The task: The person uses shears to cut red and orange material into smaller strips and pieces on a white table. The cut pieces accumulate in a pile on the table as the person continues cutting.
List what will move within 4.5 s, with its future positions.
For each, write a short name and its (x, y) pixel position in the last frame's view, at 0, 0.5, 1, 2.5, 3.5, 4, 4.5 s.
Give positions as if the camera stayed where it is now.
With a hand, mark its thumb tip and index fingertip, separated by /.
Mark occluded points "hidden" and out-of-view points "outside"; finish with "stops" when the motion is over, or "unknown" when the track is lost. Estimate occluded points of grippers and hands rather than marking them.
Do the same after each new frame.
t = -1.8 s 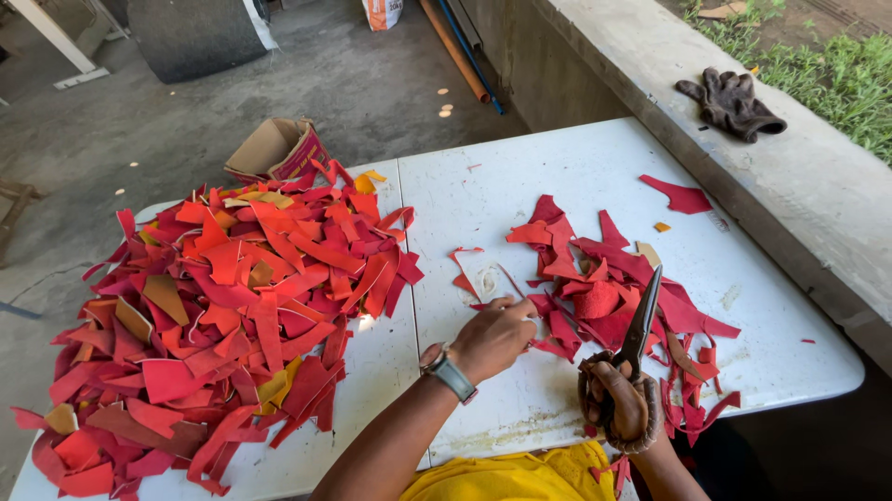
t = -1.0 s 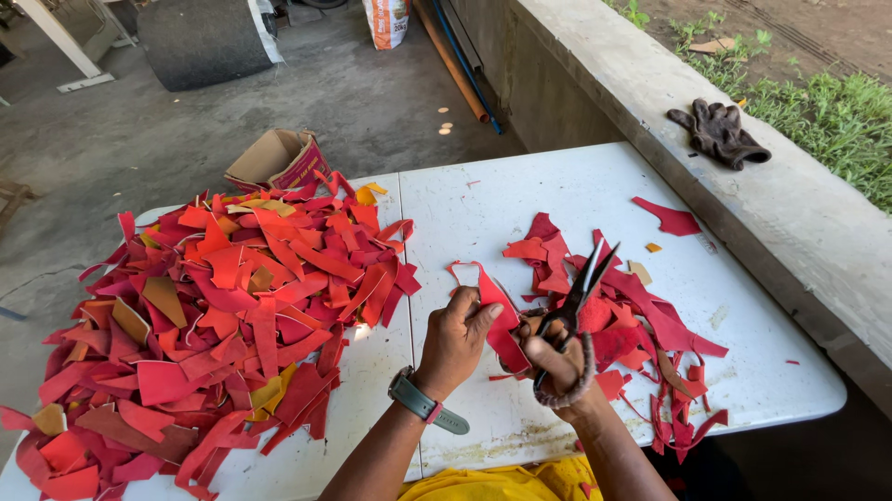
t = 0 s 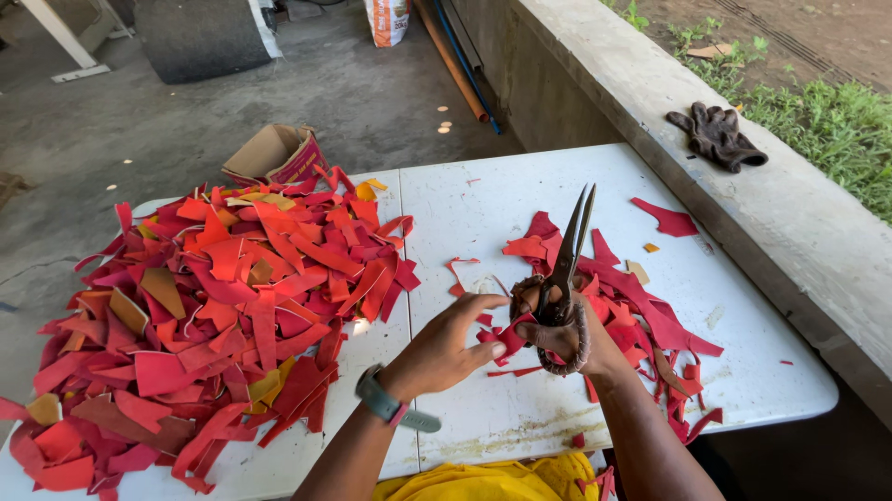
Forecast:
black shears with wrapped handle: (560, 281) (574, 274) (540, 312) (523, 352) (558, 309) (548, 319) (504, 357)
tapered red scrap: (510, 337) (485, 318) (472, 305) (496, 314) (484, 291) (476, 283) (466, 262)
left hand: (500, 353)/(499, 308) (485, 316)/(498, 289) (467, 299)/(465, 258) (496, 315)/(480, 280) (491, 306)/(491, 280) (482, 293)/(480, 265) (482, 299)/(473, 239)
right hand: (521, 333)/(529, 317) (531, 305)/(529, 299) (495, 348)/(508, 339) (515, 390)/(518, 391) (502, 335)/(515, 334) (520, 353)/(519, 363) (499, 391)/(496, 387)

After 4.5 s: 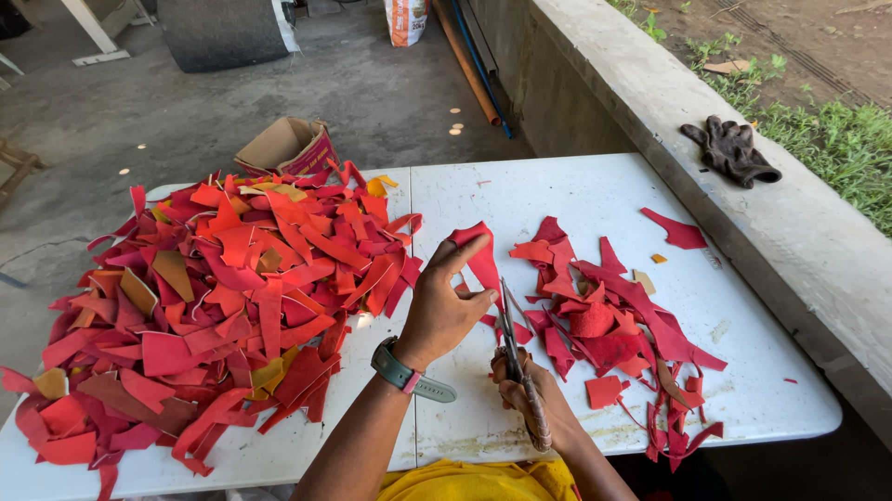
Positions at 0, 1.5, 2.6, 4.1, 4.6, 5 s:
black shears with wrapped handle: (511, 354) (527, 357) (627, 336) (623, 365) (536, 341) (524, 345)
tapered red scrap: (479, 256) (510, 299) hidden hidden hidden hidden
small red offcut: (520, 333) (520, 333) (520, 333) (498, 313) (500, 300) (509, 299)
left hand: (493, 293)/(488, 233) (519, 340)/(516, 271) (358, 247)/(330, 201) (489, 311)/(494, 304) (503, 313)/(507, 280) (512, 304)/(513, 274)
right hand: (505, 386)/(502, 383) (505, 366)/(504, 379) (595, 355)/(593, 374) (590, 377)/(586, 386) (522, 373)/(518, 379) (507, 374)/(506, 373)

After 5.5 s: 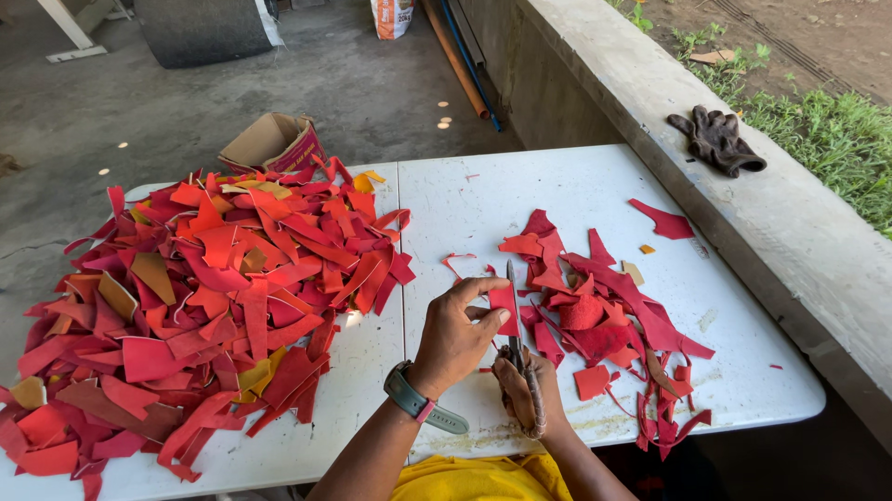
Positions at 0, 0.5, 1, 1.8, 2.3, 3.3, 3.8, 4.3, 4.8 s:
black shears with wrapped handle: (516, 348) (677, 359) (634, 367) (620, 318) (600, 315) (568, 319) (553, 329) (495, 373) (493, 359)
small red offcut: (503, 308) (371, 270) hidden hidden hidden hidden hidden hidden hidden
broad crimson scrap: (546, 342) (546, 342) (551, 351) (531, 363) (505, 304) (495, 307) (465, 276) (450, 269) (452, 274)
left hand: (504, 314)/(503, 284) (381, 273)/(371, 254) (560, 350)/(530, 335) (534, 348)/(526, 336) (504, 313)/(482, 268) (492, 320)/(491, 299) (473, 292)/(475, 240) (455, 289)/(451, 228) (456, 296)/(454, 232)
right hand: (499, 362)/(499, 377) (645, 371)/(632, 379) (605, 379)/(602, 397) (559, 350)/(572, 339) (533, 328)/(547, 323) (517, 351)/(527, 347) (523, 343)/(521, 352) (483, 404)/(479, 397) (484, 388)/(487, 391)

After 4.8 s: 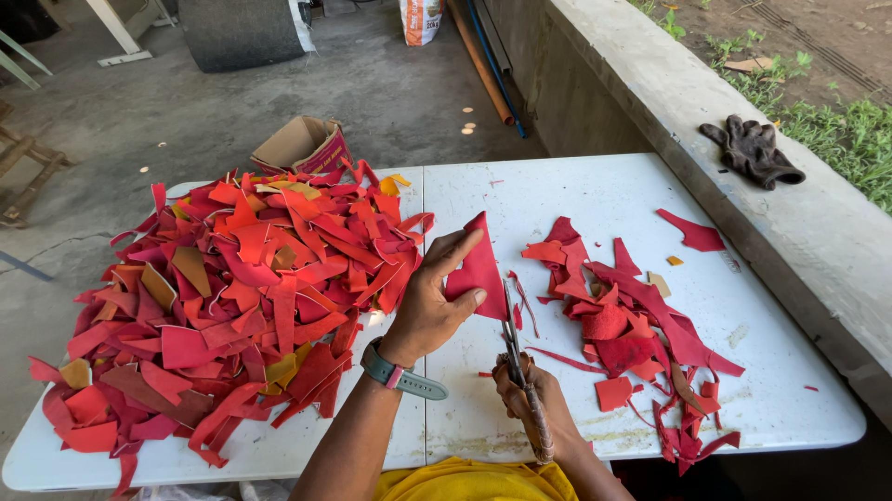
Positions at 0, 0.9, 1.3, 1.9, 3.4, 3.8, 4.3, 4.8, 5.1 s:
black shears with wrapped handle: (514, 359) (515, 357) (517, 355) (517, 369) (545, 345) (662, 338) (699, 365) (699, 356) (681, 349)
broad crimson scrap: (478, 271) (493, 288) (491, 288) (492, 303) (533, 342) hidden hidden hidden hidden
long orange-red scrap: (604, 321) (604, 321) (604, 321) (604, 321) (604, 321) (604, 321) (604, 321) (602, 329) (570, 331)
left hand: (480, 294)/(481, 231) (495, 314)/(496, 249) (491, 306)/(492, 251) (490, 298)/(490, 259) (533, 345)/(539, 296) (347, 212)/(330, 181) (500, 283)/(496, 272) (579, 313)/(563, 341) (530, 355)/(544, 347)
right hand: (504, 387)/(507, 390) (502, 374)/(500, 389) (503, 379)/(502, 388) (501, 381)/(499, 392) (526, 365)/(523, 379) (633, 351)/(629, 371) (669, 371)/(658, 382) (668, 362)/(657, 373) (651, 354)/(648, 373)

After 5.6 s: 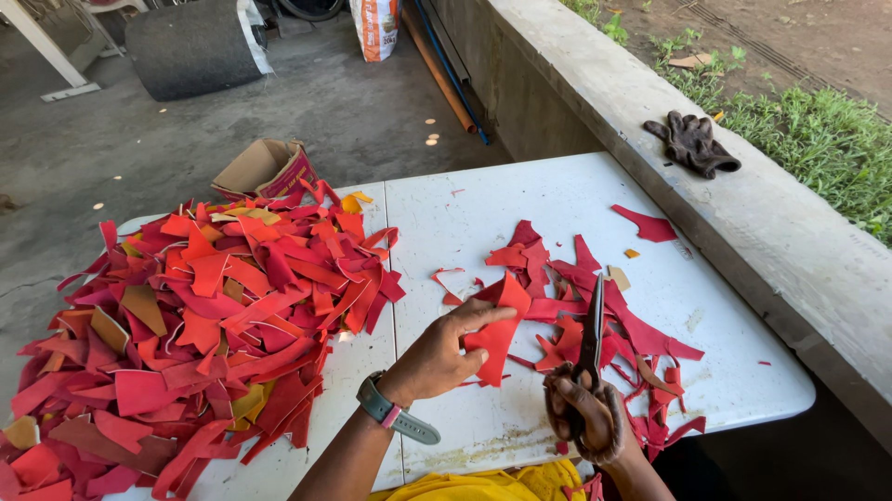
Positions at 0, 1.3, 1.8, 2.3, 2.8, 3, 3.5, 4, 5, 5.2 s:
black shears with wrapped handle: (590, 359) (566, 300) (562, 305) (544, 292) (535, 298) (535, 273) (517, 258) (559, 236) (539, 234) (554, 214)
long orange-red scrap: (499, 326) (486, 378) (491, 363) (473, 328) (475, 329) (471, 324) (480, 336) (497, 338) (456, 312) (460, 300)
left hand: (483, 354)/(513, 310) (465, 371)/(468, 349) (493, 415)/(494, 386) (476, 309)/(476, 299) (469, 322)/(465, 285) (447, 322)/(455, 284) (452, 357)/(462, 324) (459, 370)/(480, 349) (380, 366)/(397, 340) (391, 351)/(410, 326)
right hand: (565, 371)/(559, 389) (504, 337)/(519, 328) (518, 339)/(530, 330) (489, 338)/(502, 318) (483, 345)/(490, 313) (491, 327)/(496, 301) (502, 326)/(500, 300) (517, 285)/(522, 270) (527, 284)/(530, 263) (542, 266)/(544, 243)

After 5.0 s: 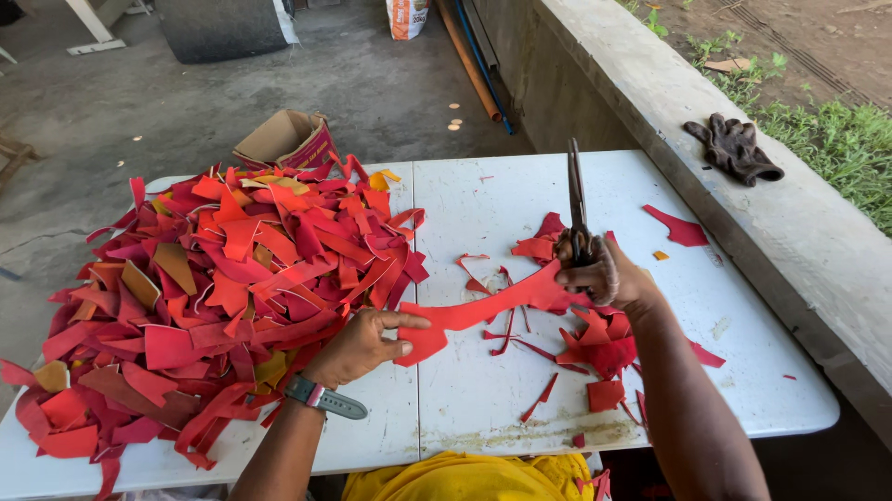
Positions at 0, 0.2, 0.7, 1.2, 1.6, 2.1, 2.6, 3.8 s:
black shears with wrapped handle: (580, 232) (598, 213) (606, 208) (605, 157) (600, 131) (595, 138) (594, 143) (514, 354)
long orange-red scrap: (495, 302) (502, 290) (506, 285) (533, 282) (542, 269) (541, 274) (534, 270) (481, 313)
left hand: (410, 349)/(428, 326) (423, 335)/(443, 312) (432, 332)/(449, 306) (500, 358)/(500, 327) (524, 351)/(508, 325) (520, 353)/(506, 299) (503, 354)/(508, 314) (458, 331)/(484, 314)
right hand: (563, 281)/(568, 260) (582, 264)/(585, 242) (586, 258)/(590, 233) (581, 209)/(590, 187) (574, 184)/(585, 165) (573, 188)/(585, 172) (574, 194)/(584, 176) (508, 388)/(509, 390)

